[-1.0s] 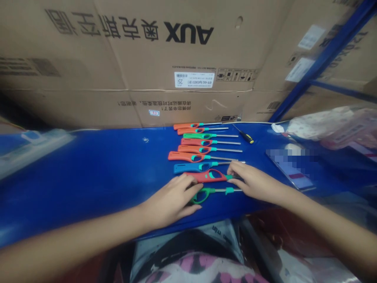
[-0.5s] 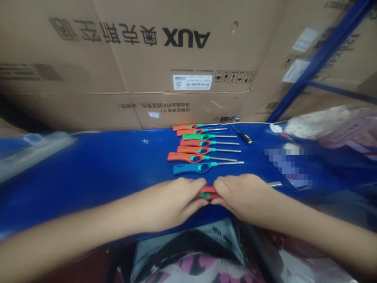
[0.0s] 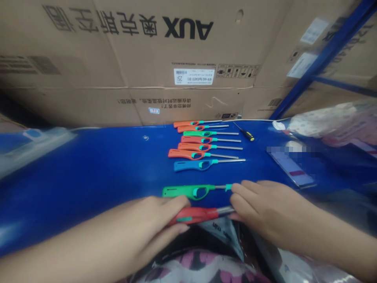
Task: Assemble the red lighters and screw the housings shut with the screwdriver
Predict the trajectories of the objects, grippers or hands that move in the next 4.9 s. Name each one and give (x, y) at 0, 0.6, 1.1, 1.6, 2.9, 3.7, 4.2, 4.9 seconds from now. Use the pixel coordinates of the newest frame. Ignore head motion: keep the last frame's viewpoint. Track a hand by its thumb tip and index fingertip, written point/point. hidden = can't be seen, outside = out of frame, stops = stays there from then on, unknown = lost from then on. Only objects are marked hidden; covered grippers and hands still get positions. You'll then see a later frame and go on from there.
red utility lighter: (199, 214) (201, 178) stops
blue utility lighter: (204, 164) (204, 165) (201, 191) (192, 228) (197, 165) stops
orange utility lighter: (198, 156) (198, 156) (198, 156) (198, 156) (198, 215) (197, 156) stops
orange utility lighter: (205, 147) (205, 147) (205, 147) (205, 147) (205, 147) (205, 147) (204, 210) (195, 146)
left hand: (185, 225)/(189, 215) (196, 189)/(196, 178) (196, 198)/(197, 192) (174, 244)/(183, 230) (186, 226)/(185, 228) (195, 155)/(196, 152) (195, 221)/(199, 217) (198, 156)/(192, 150)
right hand: (233, 207)/(242, 210) (216, 165)/(215, 161) (209, 195)/(212, 190) (224, 229)/(234, 231) (221, 217)/(230, 219) (213, 147)/(214, 148) (211, 216)/(221, 212) (215, 141)/(214, 138)

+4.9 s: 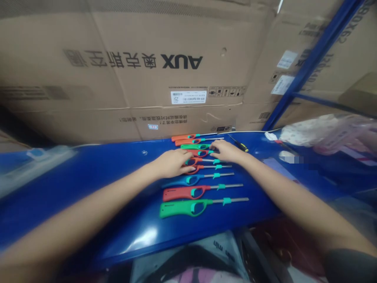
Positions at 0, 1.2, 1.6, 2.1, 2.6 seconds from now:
red utility lighter: (201, 153) (190, 224) (189, 185) (189, 152) (189, 152)
green utility lighter: (204, 146) (204, 146) (204, 146) (203, 146) (195, 188)
left hand: (195, 168)/(190, 163) (185, 241)/(192, 235) (191, 196)/(187, 190) (191, 156)/(189, 153) (196, 199)/(196, 197)
right hand: (211, 153)/(210, 150) (219, 229)/(228, 230) (213, 187)/(209, 180) (208, 147)/(208, 145) (205, 188)/(212, 188)

